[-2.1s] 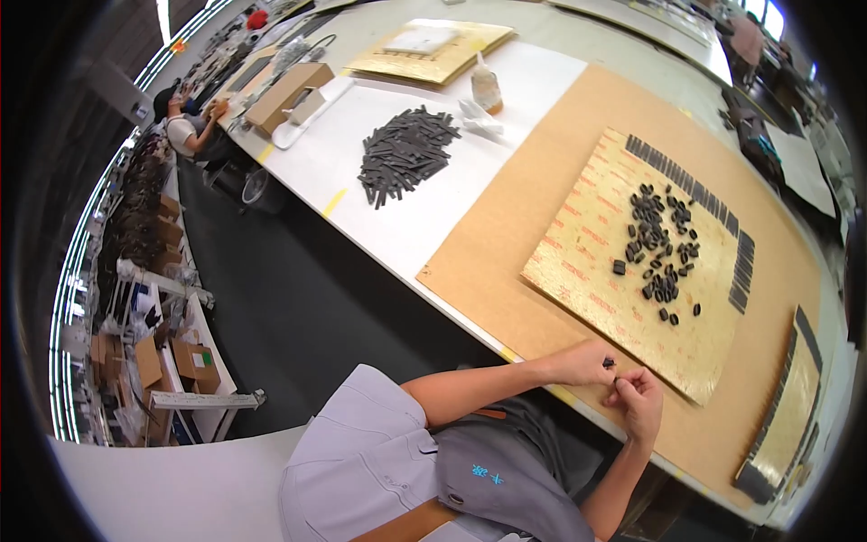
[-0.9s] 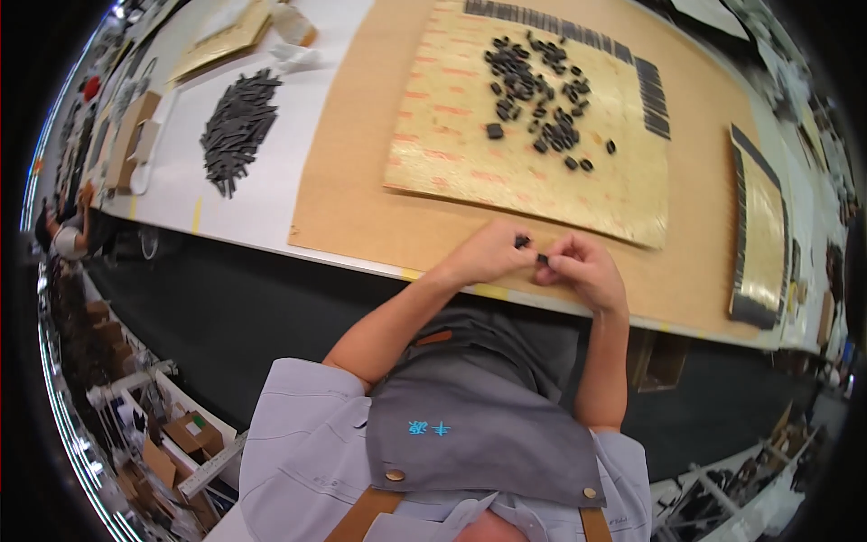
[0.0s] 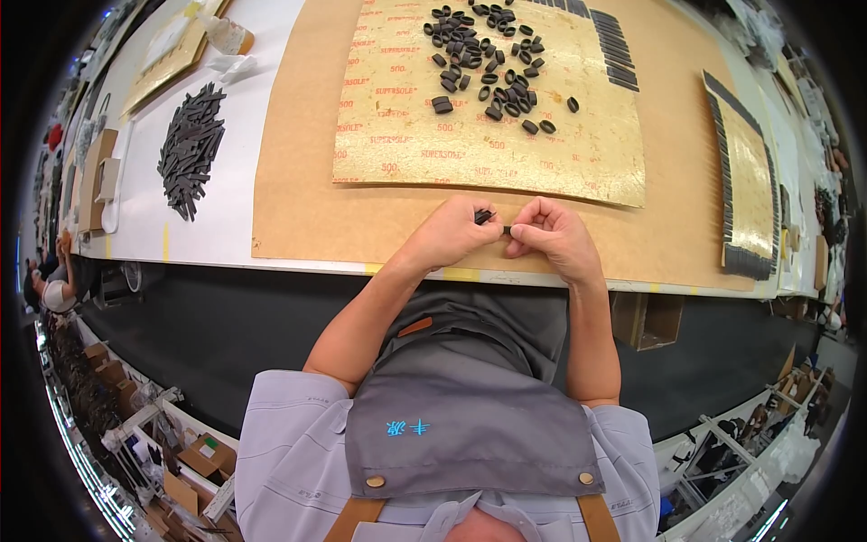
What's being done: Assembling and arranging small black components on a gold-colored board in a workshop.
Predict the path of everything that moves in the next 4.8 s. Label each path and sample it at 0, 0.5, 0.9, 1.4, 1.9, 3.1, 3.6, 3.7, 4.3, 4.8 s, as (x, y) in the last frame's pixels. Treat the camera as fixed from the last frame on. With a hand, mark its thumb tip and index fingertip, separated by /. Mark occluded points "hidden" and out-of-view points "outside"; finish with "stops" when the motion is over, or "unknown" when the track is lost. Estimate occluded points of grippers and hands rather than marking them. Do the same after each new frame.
bunch of black strips: (482, 215) (482, 210) (505, 220) (506, 225) (475, 223) (433, 200) (479, 199) (456, 200) (455, 199) (471, 206)
small black strip loop: (507, 230) (506, 225) (526, 226) (529, 227) (508, 230) hidden (550, 112) stops
small black strip loop: hidden hidden hidden hidden hidden hidden hidden hidden (575, 101) (514, 200)
left hand: (499, 229)/(491, 236) (499, 224)/(493, 230) (514, 231)/(503, 232) (516, 236)/(516, 223) (498, 237)/(499, 228) (452, 179)/(473, 180) (500, 193)/(517, 178) (476, 194)/(494, 179) (478, 188)/(494, 195) (503, 205)/(508, 203)
right hand: (517, 227)/(519, 224) (514, 221)/(519, 219) (522, 226)/(525, 229) (525, 228)/(528, 246) (521, 232)/(517, 252) (522, 166)/(520, 186) (495, 213)/(494, 219) (481, 208)/(482, 215) (582, 116)/(579, 120) (522, 199)/(523, 199)

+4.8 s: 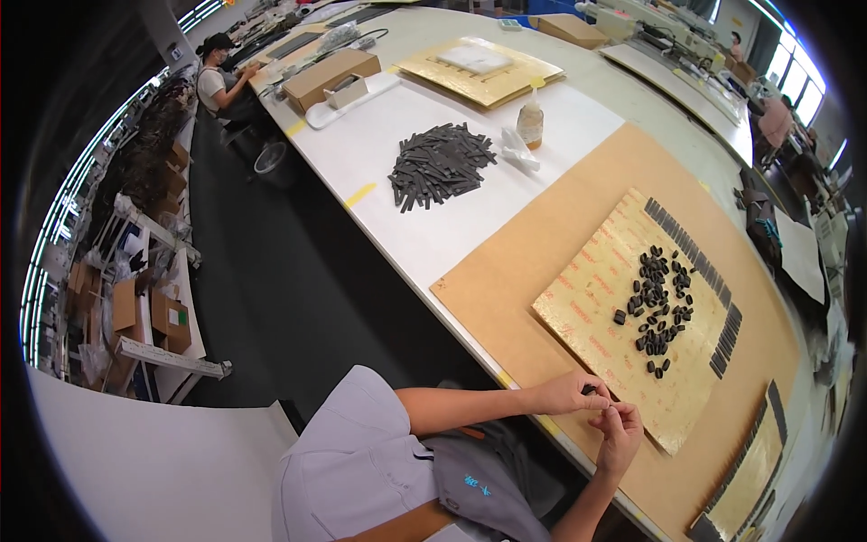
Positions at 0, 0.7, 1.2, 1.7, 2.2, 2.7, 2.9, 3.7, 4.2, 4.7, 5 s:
bunch of black strips: (588, 389) (581, 390) (579, 398) (581, 393) (580, 395) (580, 395) (579, 395) (580, 397) stops
small black strip loop: (611, 404) (597, 414) (596, 418) (602, 419) (596, 417) (596, 415) (595, 416) (594, 416) (593, 419) (600, 414) (593, 413)
left hand: (608, 402)/(607, 403) (592, 410)/(587, 409) (588, 416)/(579, 416) (590, 411)/(580, 412) (586, 412)/(577, 412) (585, 412)/(574, 412) (584, 412)/(574, 412) (584, 412)/(573, 413) (582, 417)/(576, 416) (580, 414)/(587, 410) (581, 417)/(585, 411)
right hand: (614, 406)/(613, 407) (599, 415)/(598, 417) (593, 421)/(591, 420) (596, 425)/(598, 417) (595, 423)/(594, 422) (594, 419)/(595, 419) (593, 420)/(595, 419) (592, 419)/(594, 419) (587, 421)/(579, 433) (598, 419)/(582, 428) (592, 416)/(581, 431)

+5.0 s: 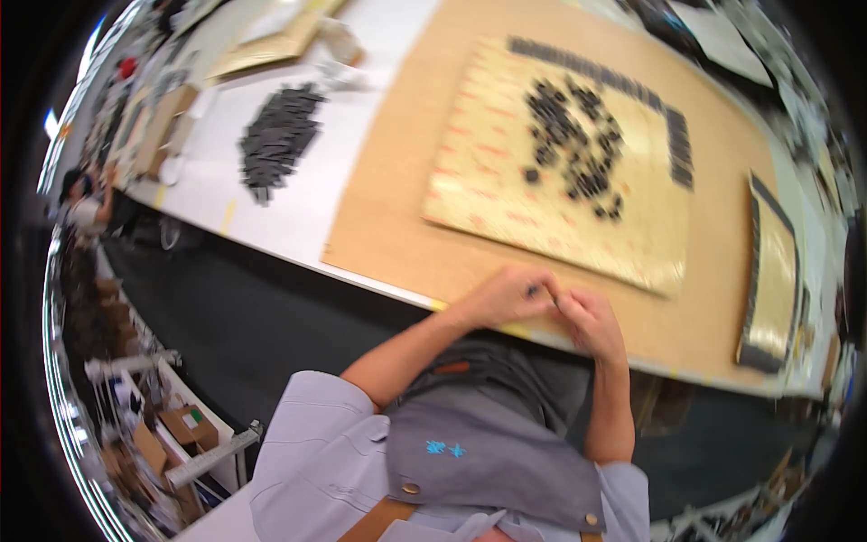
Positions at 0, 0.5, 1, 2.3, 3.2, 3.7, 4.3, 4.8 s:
bunch of black strips: (532, 290) (532, 265) (539, 262) (531, 280) (538, 283) (538, 283) stops
small black strip loop: (555, 299) (589, 217) stops
left hand: (550, 305)/(551, 295) (553, 273)/(562, 282) (560, 263)/(577, 263) (554, 296)/(547, 301) (549, 301)/(541, 305) unknown
right hand: (562, 298)/(559, 319) (583, 258)/(581, 266) (549, 272)/(548, 274) (566, 300)/(565, 297) (567, 307)/(566, 304) (563, 305)/(567, 301) (562, 304)/(567, 302) (559, 307)/(558, 310)

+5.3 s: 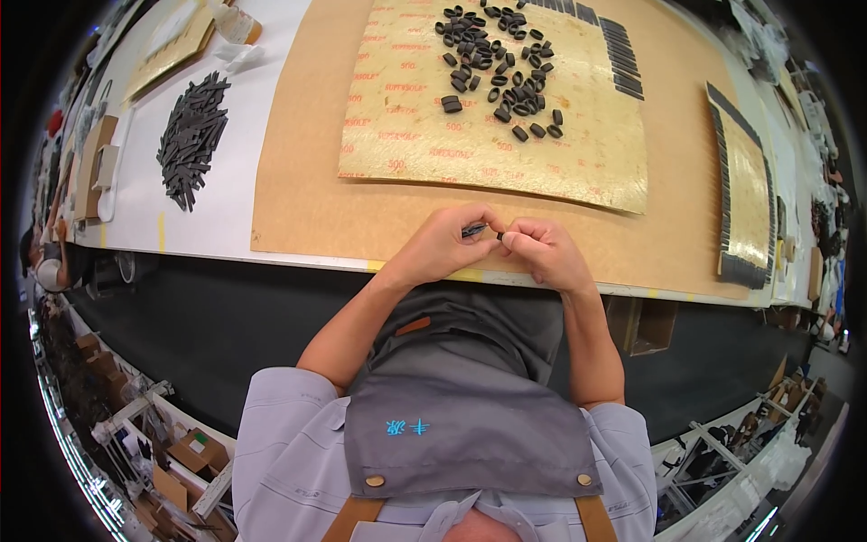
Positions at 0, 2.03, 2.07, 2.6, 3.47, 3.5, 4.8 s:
bunch of black strips: (473, 229) (353, 174) (340, 172) (358, 140) (466, 191) (470, 195) (472, 214)
small black strip loop: (500, 236) (567, 98) stops
gold board with red print: (494, 89) (507, 71) (505, 73) (488, 80) (495, 82) stops
left hand: (496, 243)/(499, 233) (372, 165)/(386, 169) (359, 159)/(371, 163) (364, 142)/(360, 151) (491, 191)/(513, 186) (491, 191)/(513, 186) (498, 223)/(494, 232)
right hand: (510, 234)/(508, 252) (538, 131)/(554, 106) (536, 137)/(550, 114) (640, 165)/(648, 154) (492, 202)/(492, 205) (494, 202)/(494, 204) (516, 228)/(516, 225)

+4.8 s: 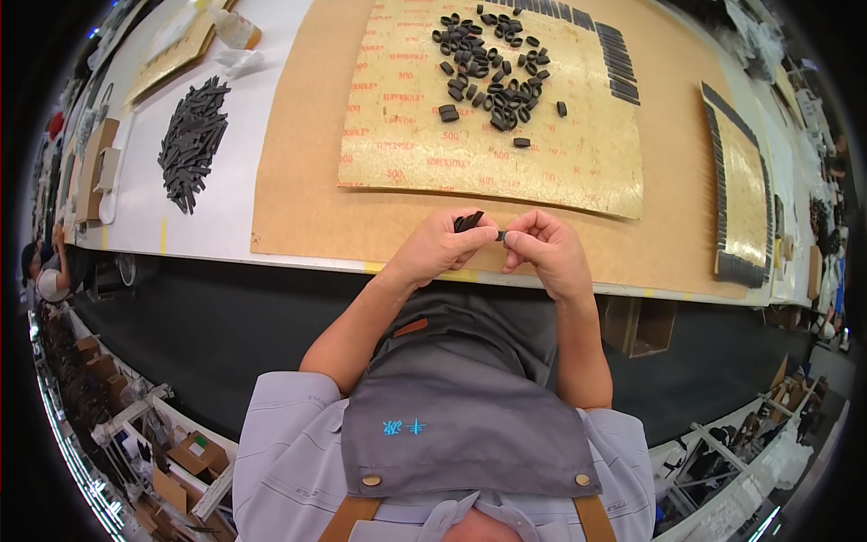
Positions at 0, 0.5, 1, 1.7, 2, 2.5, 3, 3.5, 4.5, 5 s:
right hand: (511, 234)/(511, 231) (509, 244)/(507, 239) (521, 243)/(513, 238) (511, 241)/(513, 238) (511, 241)/(513, 238) (506, 242)/(511, 240) (502, 249)/(501, 263) (506, 234)/(494, 255) (482, 215)/(487, 214) (503, 216)/(503, 214)

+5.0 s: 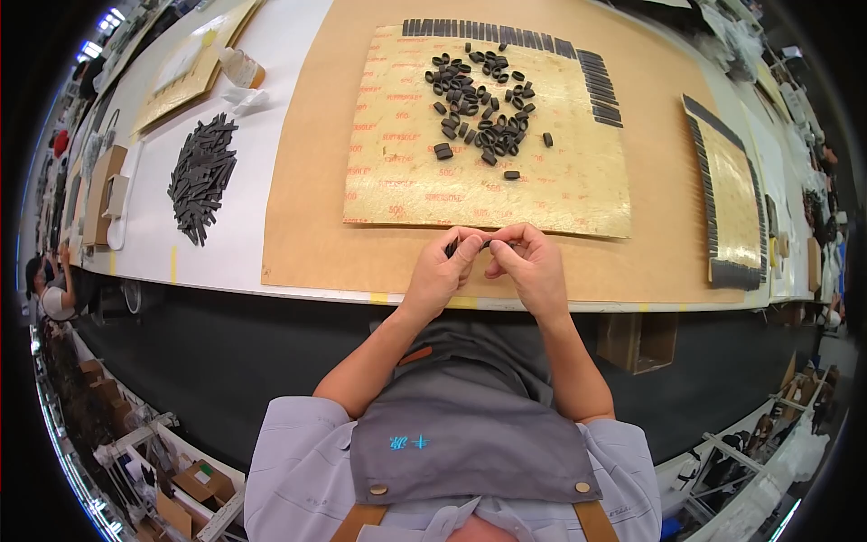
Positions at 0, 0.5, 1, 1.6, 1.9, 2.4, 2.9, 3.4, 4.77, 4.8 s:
bunch of black strips: (452, 247) (469, 252) (469, 250) (459, 253) (459, 250) (462, 250) (461, 252) (462, 253) (438, 259) (438, 260)
small black strip loop: (486, 243) (496, 251) (497, 249) (498, 266) (496, 266) (490, 265) (488, 265) (487, 264) (475, 262) (474, 263)
left hand: (475, 239)/(485, 247) (489, 244)/(492, 250) (490, 246)/(490, 252) (483, 266)/(479, 271) (483, 263)/(477, 269) (483, 263)/(477, 269) (483, 264)/(478, 269) (482, 262)/(478, 269) (473, 271)/(471, 261) (472, 272)/(470, 262)
right hand: (495, 243)/(496, 241) (500, 240)/(500, 242) (501, 248)/(502, 249) (500, 270)/(498, 264) (510, 267)/(502, 259) (499, 264)/(500, 259) (496, 264)/(500, 256) (495, 262)/(499, 256) (489, 260)/(491, 281) (487, 259)/(491, 280)

